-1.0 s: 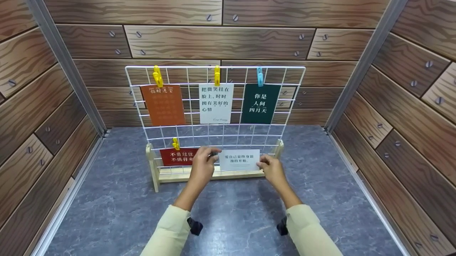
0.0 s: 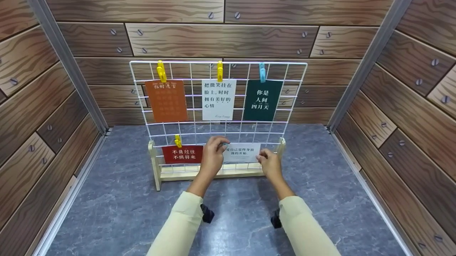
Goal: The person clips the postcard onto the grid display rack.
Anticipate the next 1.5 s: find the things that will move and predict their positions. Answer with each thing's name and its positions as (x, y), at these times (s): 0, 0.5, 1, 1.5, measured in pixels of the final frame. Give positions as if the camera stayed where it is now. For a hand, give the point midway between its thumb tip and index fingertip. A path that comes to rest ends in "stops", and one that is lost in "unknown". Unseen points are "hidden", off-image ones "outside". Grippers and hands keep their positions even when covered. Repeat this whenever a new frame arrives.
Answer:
small clothespin clip: (225, 145) (232, 144) stops
left hand: (235, 148) (241, 146) (243, 146) (245, 146)

